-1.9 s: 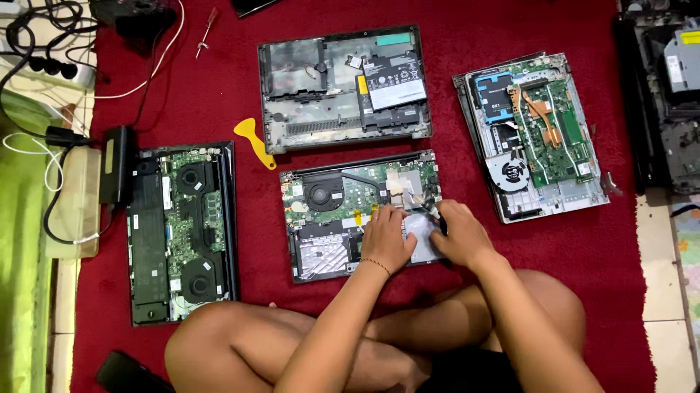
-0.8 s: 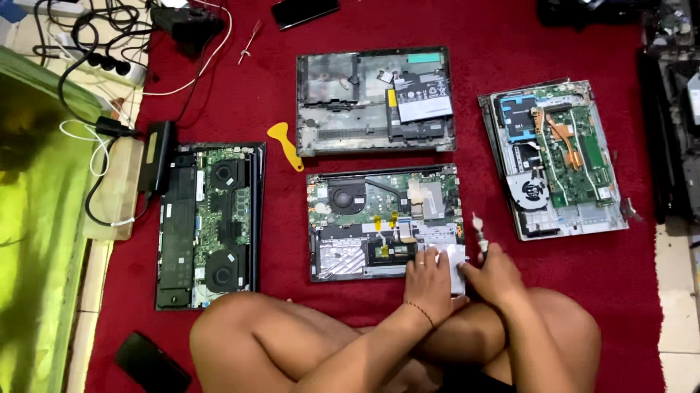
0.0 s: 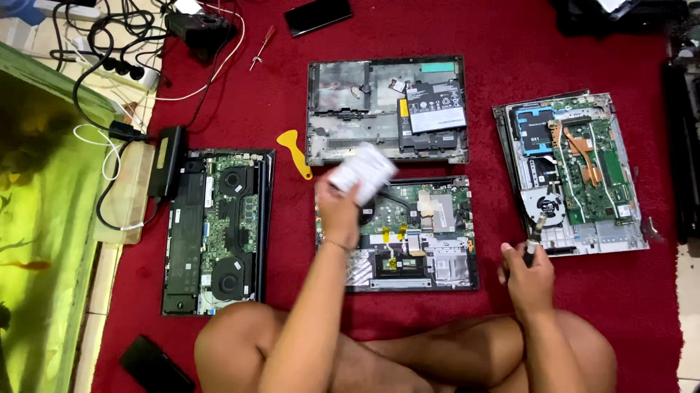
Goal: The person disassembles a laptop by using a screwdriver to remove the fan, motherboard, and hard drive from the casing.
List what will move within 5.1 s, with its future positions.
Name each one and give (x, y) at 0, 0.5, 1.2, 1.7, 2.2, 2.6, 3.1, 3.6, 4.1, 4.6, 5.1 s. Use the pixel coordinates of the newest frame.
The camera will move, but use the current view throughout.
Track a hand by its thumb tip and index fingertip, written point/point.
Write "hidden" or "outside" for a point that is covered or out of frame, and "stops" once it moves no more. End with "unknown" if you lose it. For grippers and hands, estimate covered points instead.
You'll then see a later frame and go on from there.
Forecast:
silver hard drive: (363, 172) (322, 125) (325, 130) stops
black and white screwdriver: (535, 238) (519, 230) (503, 228) (512, 233) (517, 233) (519, 231) (531, 226) (538, 225) (535, 225) (511, 203) (505, 198)
left hand: (371, 185)/(353, 175) (322, 123)/(302, 128) (384, 228)/(378, 214) (420, 291)/(419, 290) (419, 280)/(421, 280) (441, 293)/(445, 273) (428, 228)/(450, 214) (456, 229)/(462, 215) (458, 231)/(459, 203) (456, 234)/(470, 204) (457, 239)/(460, 207)
right hand: (509, 244)/(517, 258) (490, 240)/(500, 253) (501, 239)/(516, 225) (529, 228)/(536, 229) (533, 229)/(543, 230) (545, 233)/(555, 236) (555, 229)/(566, 234) (562, 230)/(575, 236) (558, 230)/(571, 236) (519, 200)/(539, 199) (510, 195)/(524, 193)

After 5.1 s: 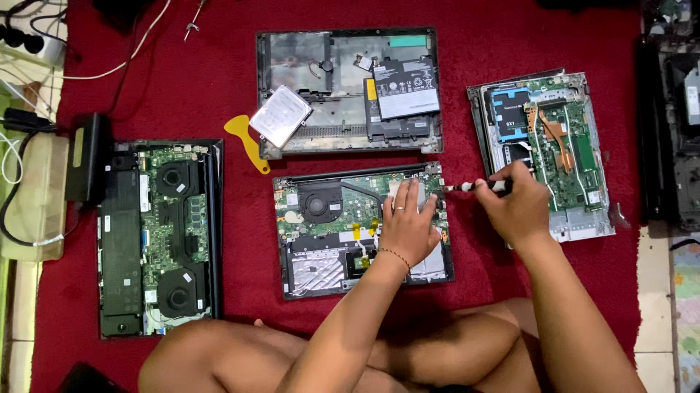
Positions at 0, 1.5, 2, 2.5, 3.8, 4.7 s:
black and white screwdriver: (479, 187) (450, 185) (448, 184) (448, 182) (461, 182) (468, 192)
left hand: (430, 230)/(432, 196) (434, 227)/(437, 202) (433, 226)/(435, 202) (409, 222)/(412, 201) (418, 207)/(415, 190) (427, 224)/(427, 223)
right hand: (484, 184)/(499, 182) (451, 187)/(449, 178) (454, 180)/(458, 161) (453, 176)/(460, 165) (465, 176)/(476, 175) (469, 189)/(483, 187)

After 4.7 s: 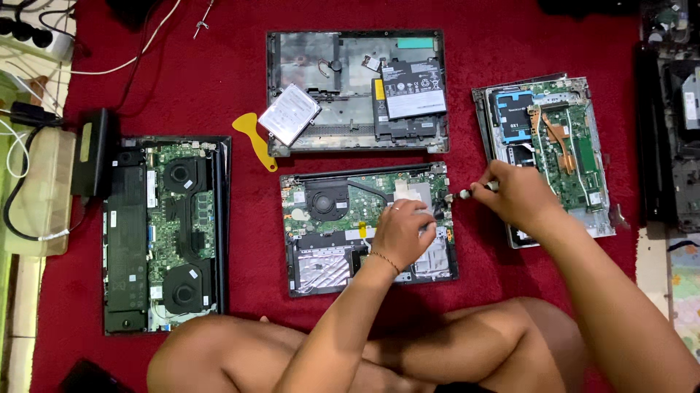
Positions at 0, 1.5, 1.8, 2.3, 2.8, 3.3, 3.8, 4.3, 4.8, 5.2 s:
black and white screwdriver: (472, 192) (455, 195) (460, 194) (457, 193) (458, 193) (482, 200) (518, 189) (470, 172) (393, 104) (386, 102)
small black bracket: hidden hidden (440, 200) (440, 200) (440, 200) (440, 200) (440, 200) (443, 194) (398, 151) (351, 108)
left hand: (431, 224)/(431, 223) (434, 224)/(432, 223) (430, 215)/(429, 212) (427, 213)/(427, 210) (423, 210)/(426, 207) (429, 206)/(435, 202) (416, 201)/(417, 197) (405, 209)/(408, 201) (374, 207)/(377, 200) (364, 191)/(365, 186)
right hand: (474, 190)/(487, 187) (460, 190)/(461, 175) (464, 197)/(460, 179) (463, 195)/(460, 178) (466, 195)/(464, 181) (494, 203)/(503, 196) (492, 206)/(494, 177) (445, 193)/(462, 193) (387, 132)/(401, 128) (374, 129)/(390, 130)

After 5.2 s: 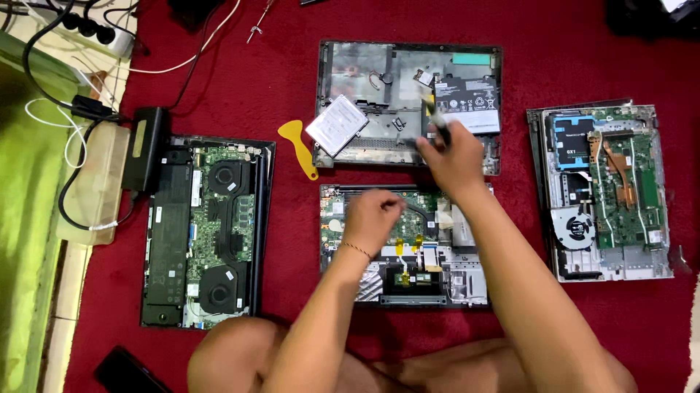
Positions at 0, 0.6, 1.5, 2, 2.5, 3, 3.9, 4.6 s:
black and white screwdriver: (435, 120) (549, 243) (523, 200) (515, 197) (508, 196) (511, 192) (508, 197) (508, 252)
left hand: (403, 209)/(405, 204) (380, 156)/(376, 164) (476, 262)/(477, 234) (469, 263)/(471, 234) (449, 288)/(441, 254) (367, 271)/(354, 234) (381, 245)/(381, 219) (423, 246)/(428, 240)
right hand: (419, 147)/(436, 149) (535, 259)/(547, 274) (522, 204)/(538, 200) (509, 199)/(518, 197) (511, 206)/(522, 188) (508, 209)/(512, 182) (520, 193)/(521, 187) (508, 250)/(509, 251)

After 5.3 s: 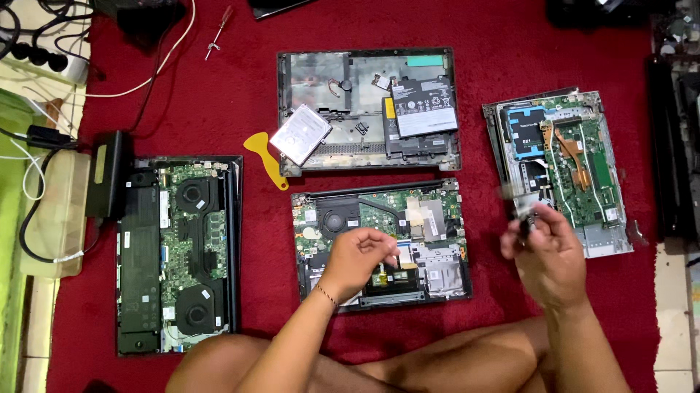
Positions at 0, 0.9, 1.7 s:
black and white screwdriver: (523, 213) (460, 183) (460, 178)
right hand: (529, 236)/(526, 215) (455, 196)/(465, 189) (454, 197)/(470, 191)

